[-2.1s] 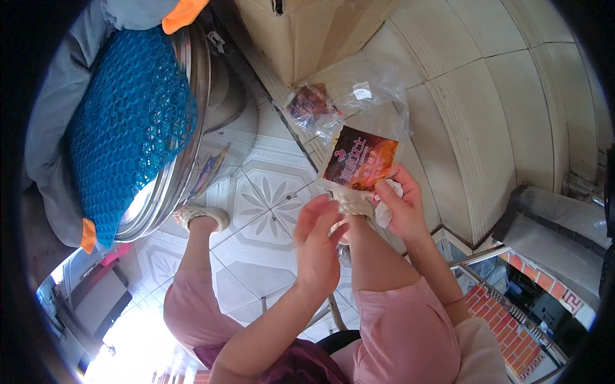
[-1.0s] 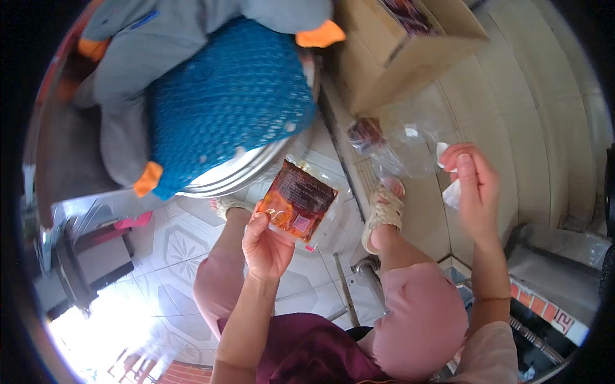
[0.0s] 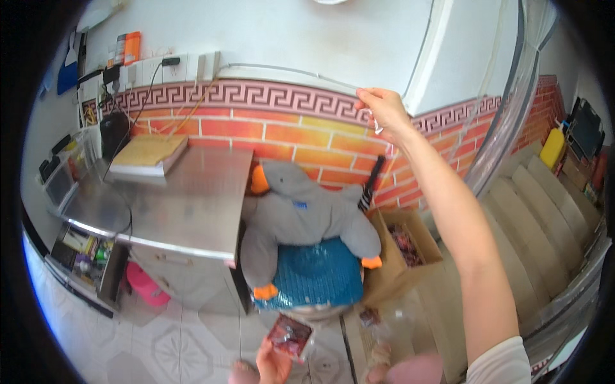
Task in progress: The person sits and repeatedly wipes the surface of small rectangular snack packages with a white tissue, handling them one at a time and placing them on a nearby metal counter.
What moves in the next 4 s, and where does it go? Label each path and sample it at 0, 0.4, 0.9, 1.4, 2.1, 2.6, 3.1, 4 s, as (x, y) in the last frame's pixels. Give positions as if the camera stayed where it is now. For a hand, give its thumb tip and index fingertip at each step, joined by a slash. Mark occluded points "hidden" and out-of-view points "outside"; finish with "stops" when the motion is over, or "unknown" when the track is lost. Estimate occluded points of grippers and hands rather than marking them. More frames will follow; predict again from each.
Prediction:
dark red and orange snack packet: (290, 336) (305, 318) (240, 270) (195, 172) (201, 203) hidden hidden hidden
crumpled white tissue: (376, 123) (346, 13) (284, 153) (254, 225) (309, 222) (399, 338) (403, 337) (409, 335)
flat white tissue sheet: hidden outside (271, 105) (210, 216) (216, 216) hidden hidden hidden
dark red and orange snack packet: hidden hidden hidden hidden hidden hidden (358, 315) (405, 321)
left hand: (269, 343)/(281, 328) (280, 324)/(287, 321) (196, 272)/(203, 258) (171, 175)/(179, 174) (168, 178)/(154, 166) (318, 347)/(318, 341) (370, 349)/(370, 349) (376, 349)/(377, 346)
right hand: (358, 92)/(356, 97) outside/(340, 2) (266, 132)/(264, 129) (230, 217)/(238, 214) (287, 209)/(289, 209) (393, 329)/(391, 329) (366, 318)/(370, 317) (405, 324)/(405, 326)

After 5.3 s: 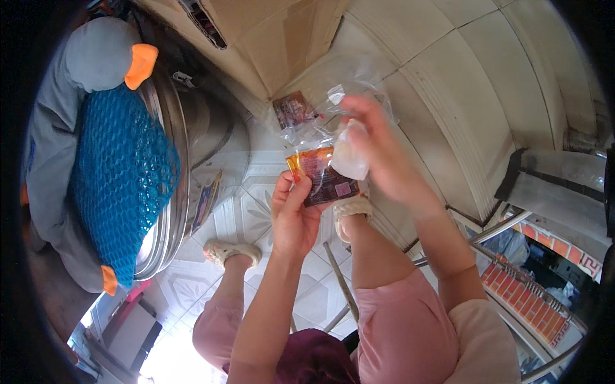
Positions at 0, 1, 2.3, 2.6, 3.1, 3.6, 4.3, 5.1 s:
crumpled white tissue: (350, 154) (332, 135) hidden (357, 130) (258, 220) (283, 144) (309, 156) hidden
dark red and orange snack packet: (323, 177) (298, 176) (322, 204) (280, 185) (273, 174) (291, 191) (290, 207) (275, 213)
left hand: (304, 177)/(306, 163) (276, 180)/(274, 175) (315, 190)/(319, 175) (256, 174)/(279, 161) (243, 171)/(268, 151) (262, 183)/(285, 169) (252, 186)/(279, 177) (264, 174)/(303, 165)
right hand: (358, 133)/(350, 107) (366, 120)/(335, 118) (309, 179)/(328, 178) (378, 108)/(361, 124) (289, 246)/(268, 239) (302, 154)/(283, 136) (311, 145)/(294, 140) (313, 220)/(292, 206)

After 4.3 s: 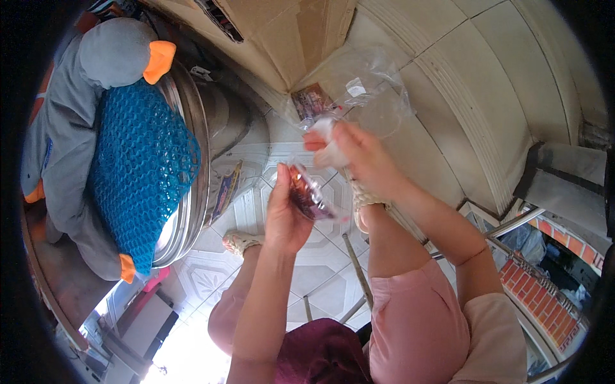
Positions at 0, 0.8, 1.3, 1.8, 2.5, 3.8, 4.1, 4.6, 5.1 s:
crumpled white tissue: (329, 144) hidden hidden (392, 114) (390, 177) (312, 171) (307, 165) (299, 156) (292, 147)
dark red and orange snack packet: (309, 194) (295, 200) hidden hidden hidden hidden hidden hidden hidden
dark red and orange snack packet: hidden hidden (310, 101) (369, 109) (351, 155) (333, 201) (340, 214) (324, 159) (314, 180)
left hand: (272, 174)/(299, 164) (284, 162)/(323, 154) unknown
right hand: (331, 132)/(314, 128) (332, 208)/(312, 194) (322, 112)/(332, 107) (378, 112)/(379, 110) (384, 170)/(386, 164) (326, 184)/(300, 150) (324, 184)/(328, 172) (308, 235)/(286, 171) (305, 213)/(296, 139)

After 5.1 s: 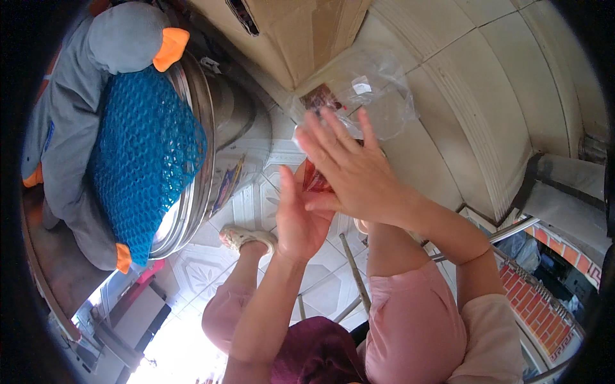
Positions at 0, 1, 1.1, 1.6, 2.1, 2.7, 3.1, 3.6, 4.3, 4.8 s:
crumpled white tissue: (299, 142) (330, 186) (335, 184) (357, 138) (330, 173) (341, 181) (338, 171) (330, 161) (337, 167) (369, 128)
dark red and orange snack packet: (319, 177) (333, 212) (334, 214) (318, 204) (331, 214) (312, 205) (303, 197) (298, 171) (277, 154) (308, 172)
left hand: (279, 166)/(326, 149) (322, 193)/(334, 196) (323, 198)/(332, 198) (299, 185)/(315, 189) (316, 188)/(322, 209) (291, 182)/(308, 189) (277, 175)/(299, 178) (267, 166)/(284, 156) (246, 160)/(265, 151) (282, 161)/(305, 159)
right hand: (308, 208)/(304, 135) (336, 199)/(310, 172) (343, 194)/(327, 180) (357, 135)/(347, 140) (319, 183)/(312, 165) (332, 187)/(332, 166) (322, 173)/(326, 153) (316, 149)/(331, 135) (343, 141)/(330, 147) (370, 109)/(374, 100)

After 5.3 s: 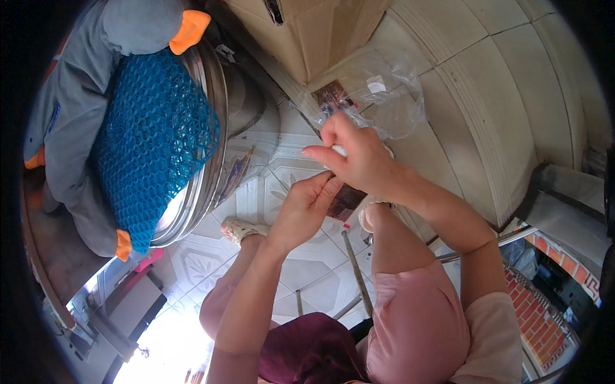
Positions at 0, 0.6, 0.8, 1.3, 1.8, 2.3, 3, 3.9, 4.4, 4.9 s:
crumpled white tissue: (338, 152) (355, 134) (355, 120) (310, 178) (314, 146) hidden hidden (401, 111) hidden hidden
dark red and orange snack packet: (344, 200) (339, 195) (332, 194) (330, 149) (325, 174) (317, 160) (330, 147) (258, 173) hidden outside
left hand: (340, 179)/(345, 191) (330, 175)/(337, 190) (321, 179)/(333, 183) (279, 153)/(327, 143) (278, 164)/(329, 145) (285, 156)/(317, 140) (279, 150)/(327, 130) (209, 162)/(242, 129) unknown
right hand: (306, 155)/(331, 141) (334, 130)/(354, 122) (353, 130)/(358, 118) (316, 202)/(307, 150) (322, 155)/(313, 116) (332, 142)/(330, 110) (291, 208)/(272, 159) (389, 109)/(388, 105) (342, 112)/(352, 108) (345, 111)/(352, 110)

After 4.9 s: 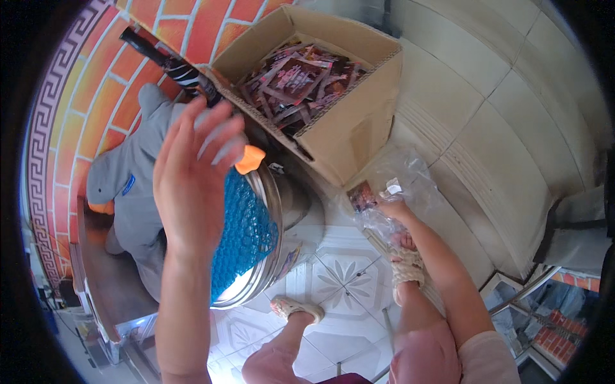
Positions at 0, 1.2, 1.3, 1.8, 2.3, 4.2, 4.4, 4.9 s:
left hand: (182, 122)/(208, 104) outside outside outside outside outside outside outside

